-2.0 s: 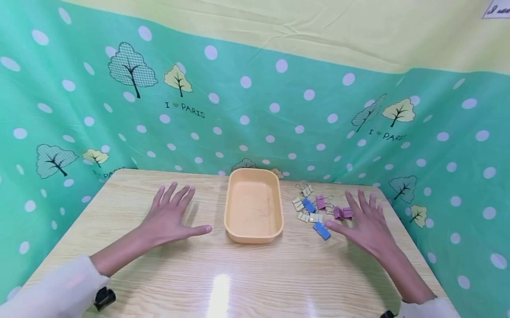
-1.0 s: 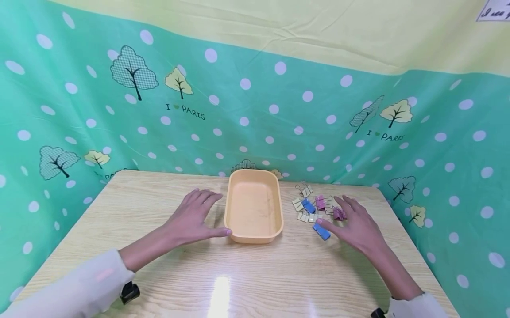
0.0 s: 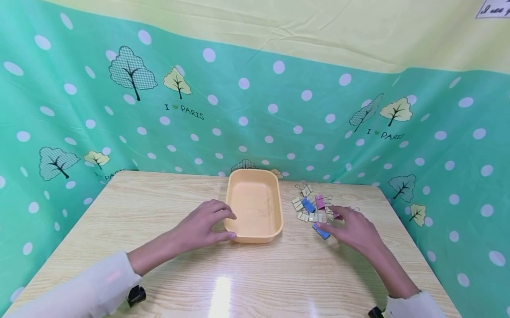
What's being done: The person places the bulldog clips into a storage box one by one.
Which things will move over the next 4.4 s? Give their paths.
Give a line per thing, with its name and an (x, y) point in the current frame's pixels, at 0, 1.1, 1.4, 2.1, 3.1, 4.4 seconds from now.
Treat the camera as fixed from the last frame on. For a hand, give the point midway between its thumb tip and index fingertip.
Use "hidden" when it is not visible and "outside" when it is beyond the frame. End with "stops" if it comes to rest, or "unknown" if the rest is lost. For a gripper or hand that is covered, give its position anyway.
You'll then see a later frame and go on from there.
blue bulldog clip: (321, 231) (322, 232) (321, 231) (320, 231) (318, 231) (313, 221)
left hand: (231, 230) (232, 239) (231, 239) (231, 239) (223, 236) (229, 240)
right hand: (322, 216) (319, 225) (319, 227) (322, 229) (324, 228) (318, 218)

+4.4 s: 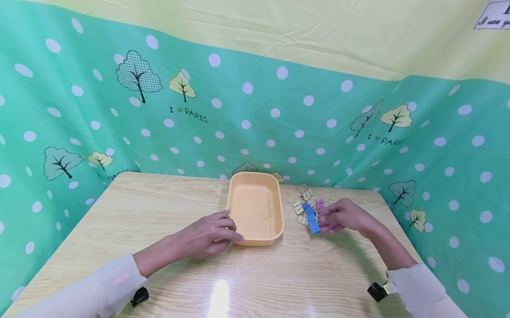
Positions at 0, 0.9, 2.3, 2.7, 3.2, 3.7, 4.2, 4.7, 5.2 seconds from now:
blue bulldog clip: (314, 224) (305, 218) (282, 207) (275, 206) (268, 206) (261, 209) (256, 212) (250, 216) (246, 220)
right hand: (319, 222) (309, 216) (285, 203) (278, 202) (269, 203) (263, 204) (257, 208) (251, 213) (248, 217)

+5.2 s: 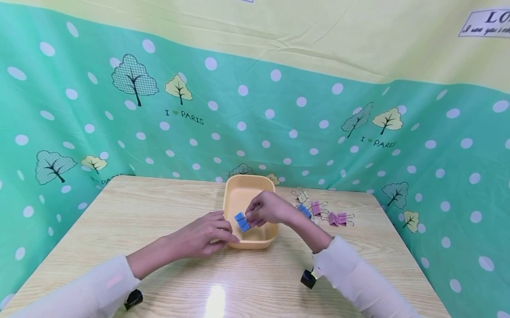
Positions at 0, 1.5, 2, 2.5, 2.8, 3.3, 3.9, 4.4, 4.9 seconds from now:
blue bulldog clip: (242, 222) (238, 232) stops
right hand: (244, 219) (243, 224) (249, 221) (256, 216) (261, 214) (268, 213) (273, 212) (279, 217) (286, 220)

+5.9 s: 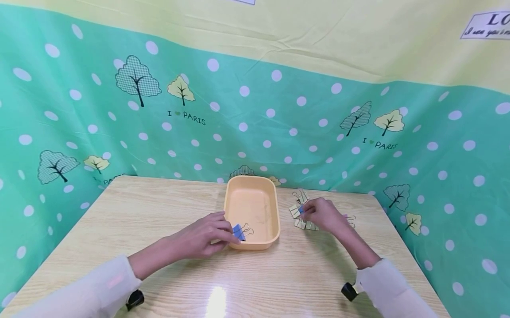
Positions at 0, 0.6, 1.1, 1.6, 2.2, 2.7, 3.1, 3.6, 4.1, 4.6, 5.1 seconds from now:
pale yellow bulldog clip: (300, 224) (299, 225) (297, 230) (296, 232) (293, 233) (293, 229) (292, 224) (287, 215) (281, 211) (274, 211) (268, 215)
right hand: (299, 216) (298, 218) (293, 226) (290, 229) (289, 230) (290, 226) (290, 220) (286, 211) (278, 206) (271, 206) (265, 211)

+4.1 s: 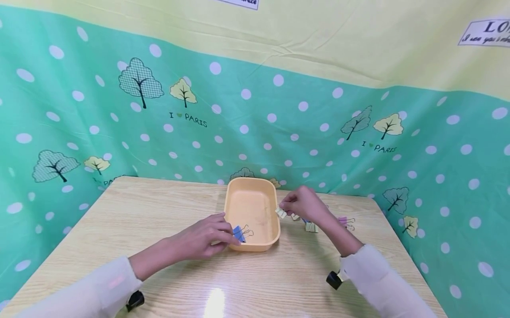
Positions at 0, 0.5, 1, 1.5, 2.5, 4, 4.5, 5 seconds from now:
pale yellow bulldog clip: (281, 213) (274, 212) (269, 217) (264, 219) (254, 224) (249, 227) stops
right hand: (279, 208) (271, 208) (265, 212) (260, 215) (249, 220) (244, 223) (249, 219) (257, 214)

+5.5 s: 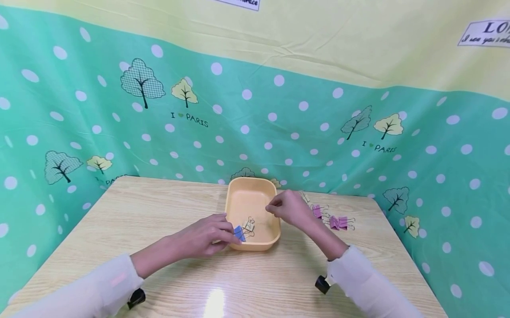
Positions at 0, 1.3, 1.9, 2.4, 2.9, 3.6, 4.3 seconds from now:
right hand: (264, 211) (285, 212) (297, 213) (308, 213) (311, 215) (312, 223) (307, 224)

